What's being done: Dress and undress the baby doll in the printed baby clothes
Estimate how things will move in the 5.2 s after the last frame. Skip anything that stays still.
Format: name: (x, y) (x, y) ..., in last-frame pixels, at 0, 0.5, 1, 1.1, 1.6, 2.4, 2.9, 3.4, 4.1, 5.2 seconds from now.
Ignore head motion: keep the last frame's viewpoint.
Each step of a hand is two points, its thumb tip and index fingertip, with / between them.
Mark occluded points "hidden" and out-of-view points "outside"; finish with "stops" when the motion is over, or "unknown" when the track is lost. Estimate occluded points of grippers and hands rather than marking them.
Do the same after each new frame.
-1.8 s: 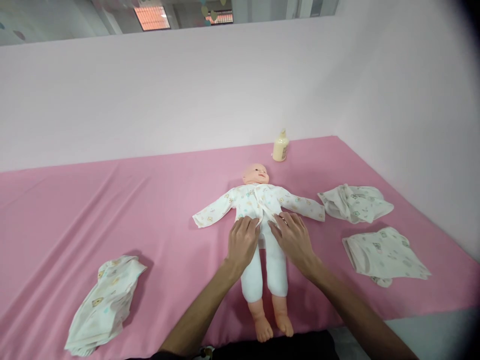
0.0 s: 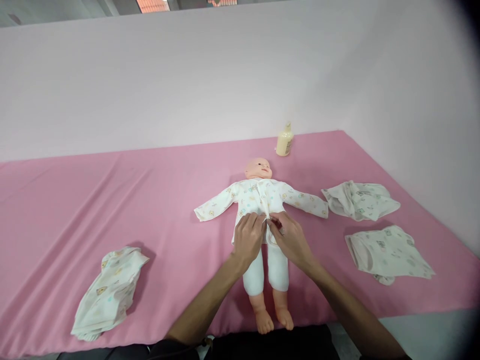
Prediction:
left hand: (263, 221)/(265, 220) (262, 222)/(265, 221) (261, 221)/(265, 219) (261, 221)/(265, 220) (264, 222)/(268, 222) (262, 221)/(264, 222) (258, 215)/(262, 222) (258, 215)/(262, 221) (260, 245)/(264, 241) (236, 251)/(234, 235)
right hand: (270, 221)/(267, 222) (272, 218)/(267, 215) (268, 220)/(263, 217) (268, 221)/(263, 217) (268, 220)/(264, 220) (268, 220)/(264, 219) (269, 224)/(260, 217) (269, 227)/(260, 216) (273, 242)/(263, 228) (298, 244)/(293, 231)

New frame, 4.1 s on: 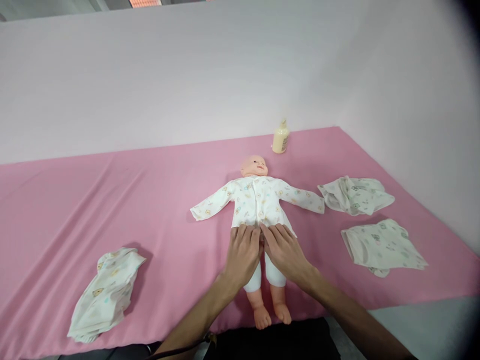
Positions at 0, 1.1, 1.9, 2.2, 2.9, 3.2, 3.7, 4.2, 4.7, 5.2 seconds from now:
left hand: (257, 242)/(260, 238) (233, 249)/(231, 233) (235, 245)/(240, 233) (251, 247)/(257, 247) (231, 259)/(233, 249) (230, 258)/(229, 251) (230, 255)/(229, 251) (226, 257)/(230, 252) (164, 280)/(155, 269) (108, 304)/(113, 299)
right hand: (270, 239)/(259, 225) (295, 240)/(290, 228) (289, 240)/(281, 228) (274, 244)/(266, 243) (290, 262)/(284, 255) (296, 267)/(289, 260) (294, 270)/(290, 260) (290, 266)/(288, 251) (290, 259)/(295, 247) (298, 261)/(299, 251)

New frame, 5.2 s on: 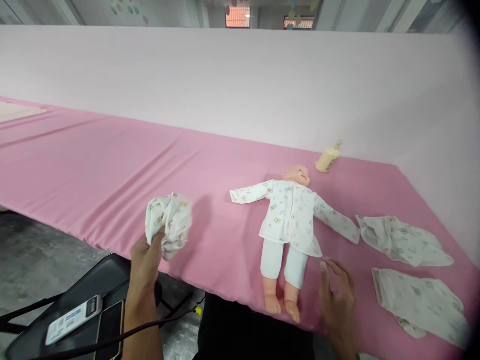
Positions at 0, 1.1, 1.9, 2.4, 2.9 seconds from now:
printed baby pants: (169, 224) (282, 268) (299, 268) (344, 318) (344, 312)
left hand: (166, 230)/(167, 230) (276, 273)/(276, 248) (293, 240)/(291, 214) unknown
right hand: (324, 268)/(325, 261) (306, 261)/(299, 243) (346, 247)/(335, 242) unknown

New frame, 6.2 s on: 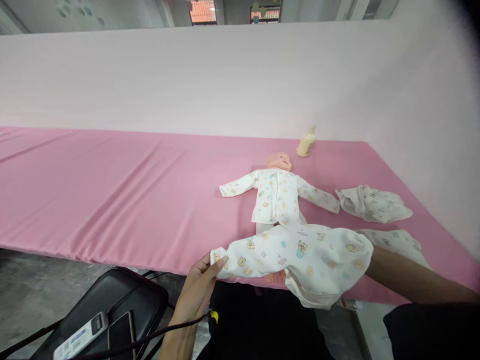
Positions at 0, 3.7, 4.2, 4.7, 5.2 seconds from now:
printed baby pants: (304, 260) (280, 264) (298, 295) (272, 298) (275, 308)
left hand: (225, 258)/(230, 249) (257, 257)/(261, 244) (278, 287)/(295, 274) (250, 280)/(258, 273) (248, 298)/(253, 296)

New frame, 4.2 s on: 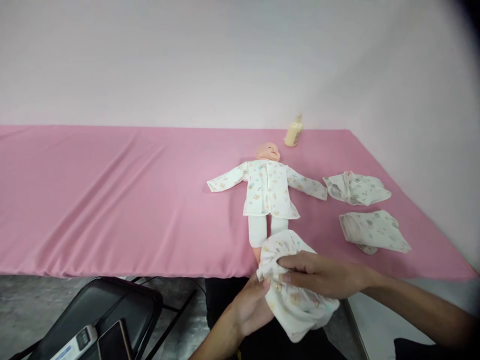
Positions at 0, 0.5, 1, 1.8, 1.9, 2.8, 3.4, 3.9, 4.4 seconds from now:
printed baby pants: (293, 285) (268, 290) (271, 299) (257, 289) (256, 292) (250, 294) (252, 270) (251, 268) (255, 259)
left hand: (273, 280)/(289, 264) (245, 275)/(252, 267) (244, 292)/(249, 290) (230, 292)/(229, 318) (232, 300)/(229, 317) (225, 268)/(242, 254) (235, 251)/(245, 237) (237, 251)/(247, 239) (231, 250)/(244, 235)
right hand: (281, 277)/(303, 281) (306, 320)/(278, 282) (267, 244)/(251, 245) (254, 235)/(242, 237) (252, 237)/(239, 234) (248, 241)/(236, 234) (261, 243)/(243, 236) (257, 275)/(260, 265) (267, 238)/(273, 238)

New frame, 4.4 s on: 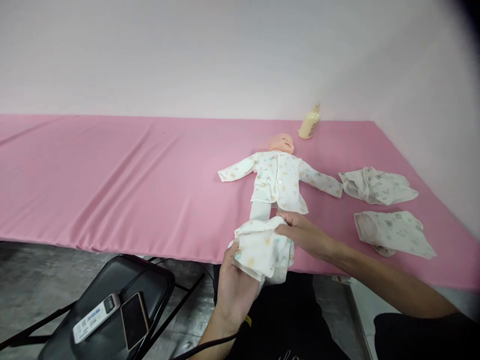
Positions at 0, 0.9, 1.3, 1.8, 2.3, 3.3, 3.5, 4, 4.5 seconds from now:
printed baby pants: (263, 250) (265, 252) (263, 248) (264, 242) (264, 239) (266, 245) (274, 243) (268, 242) (269, 244)
left hand: (239, 239)/(252, 226) (243, 241)/(255, 225) (242, 242)/(254, 225) (241, 252)/(247, 233) (238, 269)/(245, 263) (284, 222)/(275, 217) (289, 214)/(275, 210) (284, 213)/(282, 206) (283, 215)/(285, 209)
right hand: (276, 230)/(282, 230) (273, 244)/(272, 241) (272, 219)/(268, 218) (277, 201)/(270, 201) (300, 225)/(304, 212) (290, 276)/(294, 290) (306, 273)/(309, 291) (276, 286)/(270, 286) (288, 269)/(284, 269)

